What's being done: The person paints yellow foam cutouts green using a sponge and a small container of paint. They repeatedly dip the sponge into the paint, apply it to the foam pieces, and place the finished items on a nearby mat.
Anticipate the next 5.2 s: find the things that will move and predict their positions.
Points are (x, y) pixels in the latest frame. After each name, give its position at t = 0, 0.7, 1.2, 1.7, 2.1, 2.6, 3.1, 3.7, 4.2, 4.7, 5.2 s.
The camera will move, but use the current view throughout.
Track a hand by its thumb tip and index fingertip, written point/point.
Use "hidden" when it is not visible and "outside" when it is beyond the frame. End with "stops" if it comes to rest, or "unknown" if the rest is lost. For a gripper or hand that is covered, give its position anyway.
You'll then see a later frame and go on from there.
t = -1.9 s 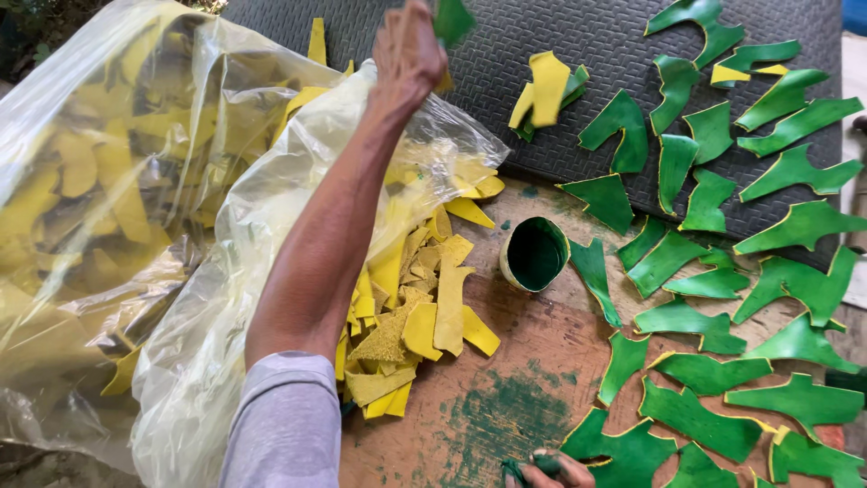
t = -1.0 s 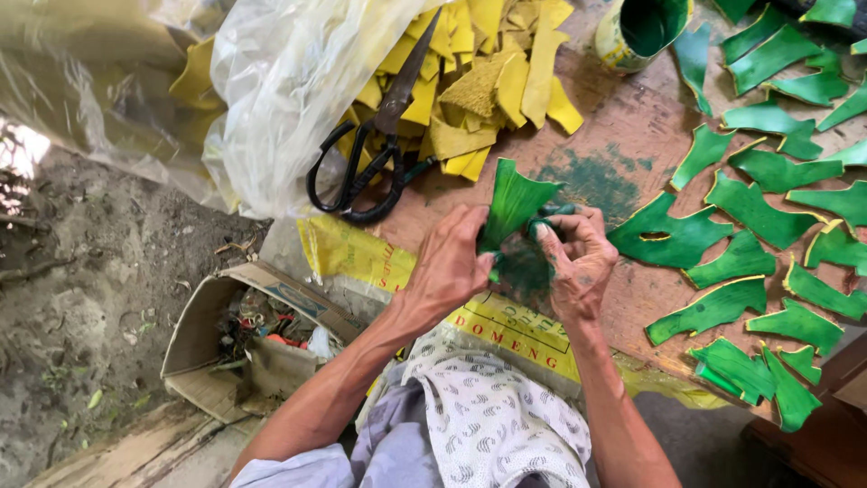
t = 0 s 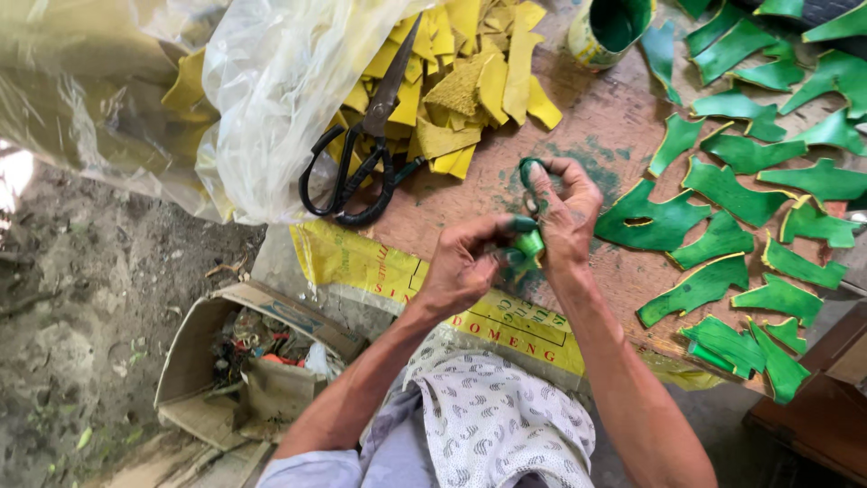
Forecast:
green-stained sponge: (531, 171) (484, 218) (522, 179) (551, 179) (516, 217) (511, 242) (507, 244) (501, 249) (499, 245) (502, 237) (498, 236)
long flared green foam cutout: (528, 245) (528, 289) (529, 267) (512, 208) (519, 196) (522, 196) (521, 197) (523, 197) (528, 194) stops
left hand: (510, 255)/(528, 229) (572, 259)/(560, 243) (528, 238)/(526, 224) (476, 231)/(479, 215) (483, 257)/(481, 247) (477, 261)/(479, 237) (475, 263)/(479, 236) (468, 266)/(463, 213) stops
right hand: (529, 172)/(533, 170) (524, 227)/(516, 236) (523, 183)/(524, 183) (539, 182)/(546, 179) (515, 219)/(520, 212) (501, 242)/(509, 228) (500, 244)/(504, 229) (497, 248)/(494, 232) (500, 252)/(495, 235) (494, 240)/(495, 223) (493, 243)/(493, 227)

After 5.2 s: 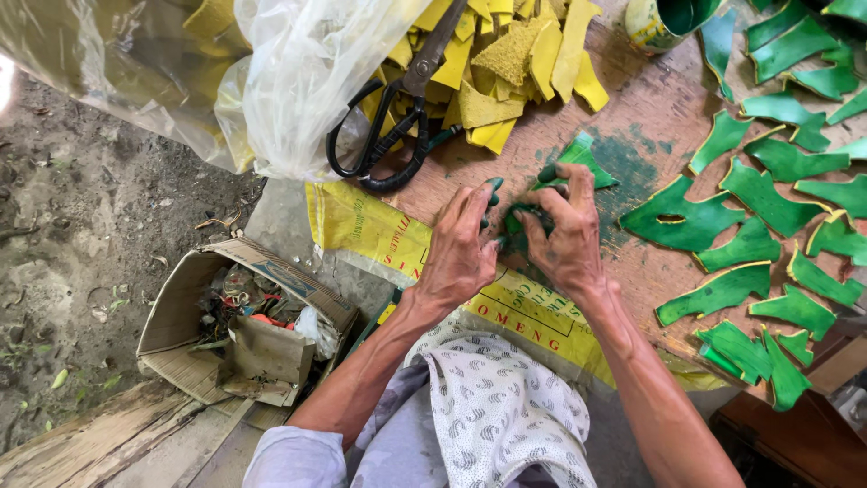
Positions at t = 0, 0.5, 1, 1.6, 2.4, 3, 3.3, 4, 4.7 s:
green-stained sponge: (526, 217) (526, 230) (550, 213) (538, 226) (530, 235) (561, 208) (555, 210) (580, 194) (540, 239)
long flared green foam cutout: (569, 168) (572, 169) (558, 178) (568, 174) (575, 178) (554, 189) (557, 187) (559, 197) (555, 201)
left hand: (491, 246)/(493, 186) (491, 246)/(494, 188) (511, 246)/(502, 188) (511, 250)/(502, 188) (510, 250)/(500, 197) (513, 250)/(509, 206) (515, 251)/(511, 218) (517, 253)/(511, 231) (511, 271)/(504, 250)
right hand: (519, 224)/(523, 206) (518, 233)/(525, 217) (534, 218)/(544, 206) (532, 221)/(543, 211) (527, 233)/(536, 222) (545, 198)/(562, 195) (544, 199)/(559, 195) (560, 183)/(572, 180) (525, 232)/(538, 224)

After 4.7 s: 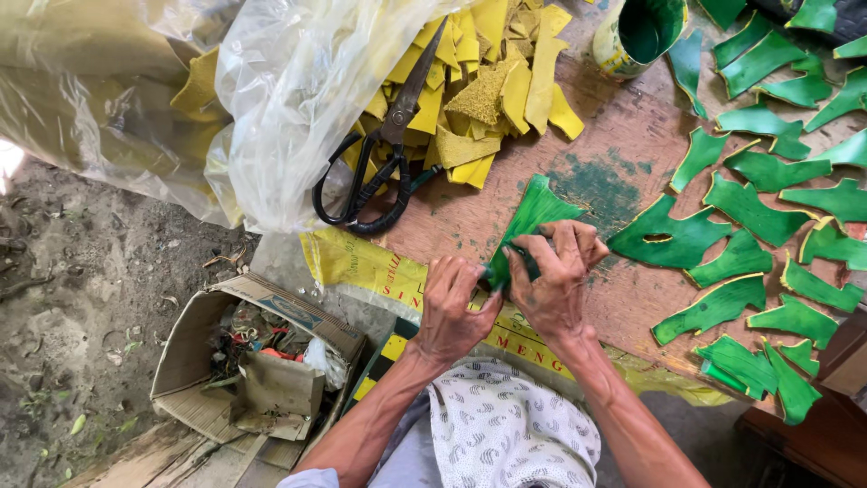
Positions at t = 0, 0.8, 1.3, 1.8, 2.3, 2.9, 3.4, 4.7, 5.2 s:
green-stained sponge: (522, 256) (602, 195) (571, 189) (544, 215) (544, 216) (573, 215) (530, 263) (523, 255) (535, 255)
left hand: (496, 290)/(486, 272) (494, 290)/(483, 277) (495, 291)/(483, 281) (494, 293)/(482, 281) (493, 291)/(481, 282) (494, 288)/(480, 280) (492, 282)/(485, 271) (492, 296)/(481, 249) (499, 289)/(485, 259)
right hand: (507, 251)/(518, 243) (573, 194)/(587, 198) (554, 180)/(569, 182) (525, 208)/(536, 211) (527, 207)/(535, 209) (549, 207)/(562, 210) (521, 266)/(527, 251) (510, 256)/(517, 244) (523, 246)/(538, 240)

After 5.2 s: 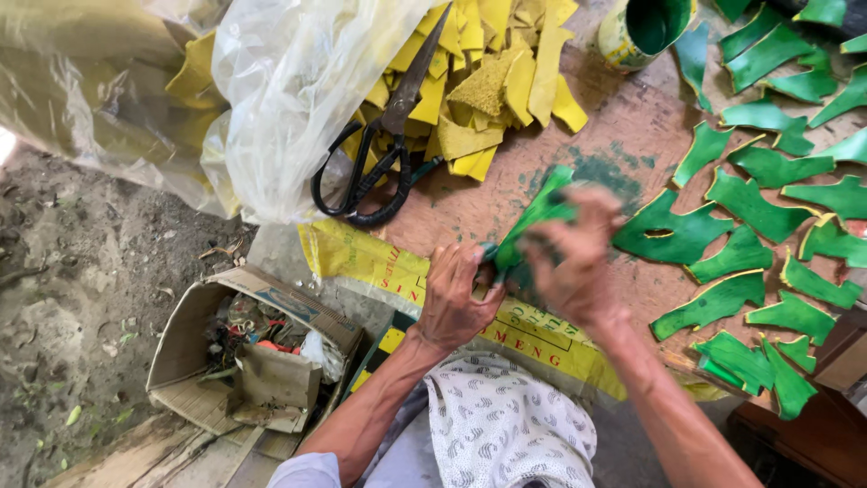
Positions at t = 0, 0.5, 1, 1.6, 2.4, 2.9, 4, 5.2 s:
green-stained sponge: (536, 247) (564, 178) (787, 203) (745, 241) (695, 243) (687, 237) (655, 230) (604, 241)
long flared green foam cutout: (536, 213) (531, 217) (563, 199) (654, 131) (667, 125) stops
bunch of green and yellow foam cutouts: hidden hidden hidden outside outside outside (510, 53) (471, 65)
left hand: (500, 281)/(487, 251) (500, 278)/(488, 252) (529, 263)/(526, 239) (645, 191)/(647, 153) outside outside (479, 63)/(474, 13) (526, 234)/(526, 235)
right hand: (525, 239)/(539, 232) (550, 180)/(559, 182) (750, 207)/(767, 208) (722, 246)/(738, 242) (686, 239)/(710, 235) (677, 239)/(700, 232) (645, 237)/(663, 228) (602, 245)/(606, 236)

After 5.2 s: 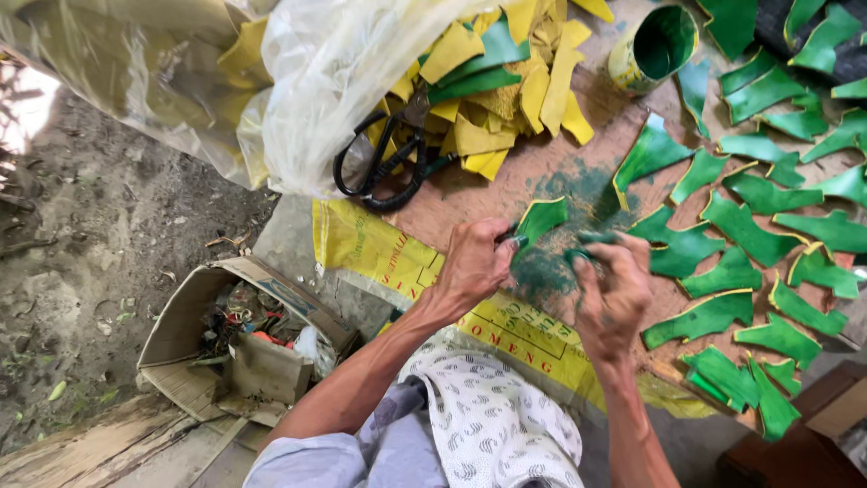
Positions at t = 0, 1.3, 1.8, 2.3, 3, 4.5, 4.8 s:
green-stained sponge: (583, 256) (528, 258) (522, 256) (557, 226) (573, 220) (564, 238) (585, 225)
short green foam cutout: (540, 220) (529, 221) (526, 222) (528, 224) (535, 225) (520, 239) (521, 239)
left hand: (508, 239)/(508, 241) (486, 246)/(492, 227) (483, 243)/(489, 226) (505, 266)/(497, 218) (515, 265)/(502, 231) (498, 282)/(486, 259) (497, 284)/(484, 262)
right hand: (580, 259)/(585, 251) (518, 249)/(529, 242) (513, 247)/(523, 237) (541, 225)/(550, 220) (547, 222)/(561, 217) (534, 236)/(547, 237) (551, 232)/(563, 231)

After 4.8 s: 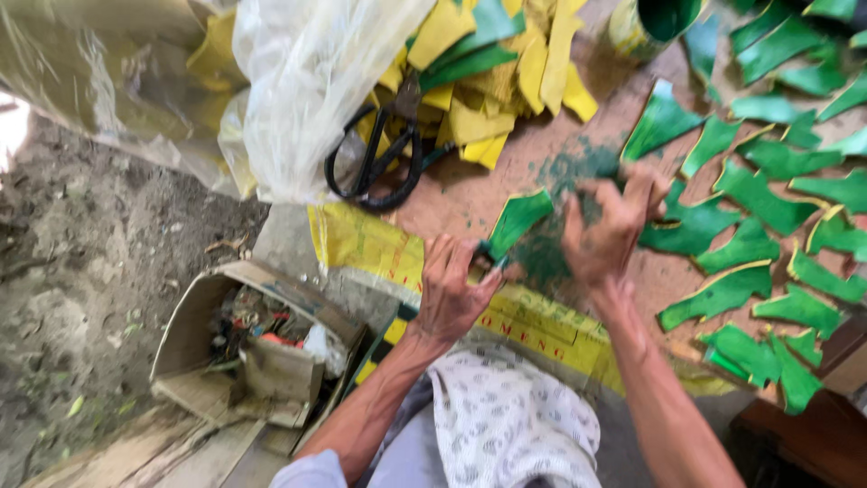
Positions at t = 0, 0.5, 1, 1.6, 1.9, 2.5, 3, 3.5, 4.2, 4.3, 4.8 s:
green-stained sponge: (584, 201) (526, 235) (562, 211) (528, 224) (523, 225) (535, 236) (540, 223) (532, 223) (533, 206) (575, 170) (537, 224)
short green foam cutout: (519, 221) (515, 220) (514, 226) (506, 233) (508, 229) (530, 204) (525, 203) (524, 204) (518, 210) (525, 208) (528, 202)
left hand: (496, 269)/(481, 248) (498, 267)/(484, 251) (498, 270)/(483, 260) (498, 269)/(480, 263) (498, 270)/(480, 263) (498, 255)/(495, 234) (501, 253)/(491, 225) (495, 255)/(487, 204) (504, 249)/(487, 211) (505, 251)/(487, 214) (505, 248)/(491, 209)
right hand: (549, 210)/(562, 209) (522, 216)/(537, 215) (534, 206)/(548, 207) (516, 207)/(531, 205) (525, 207)/(539, 201) (523, 233)/(535, 221) (522, 229)/(533, 216) (516, 228)/(524, 214) (524, 196)/(536, 194) (543, 173)/(558, 172) (535, 203)/(552, 204)

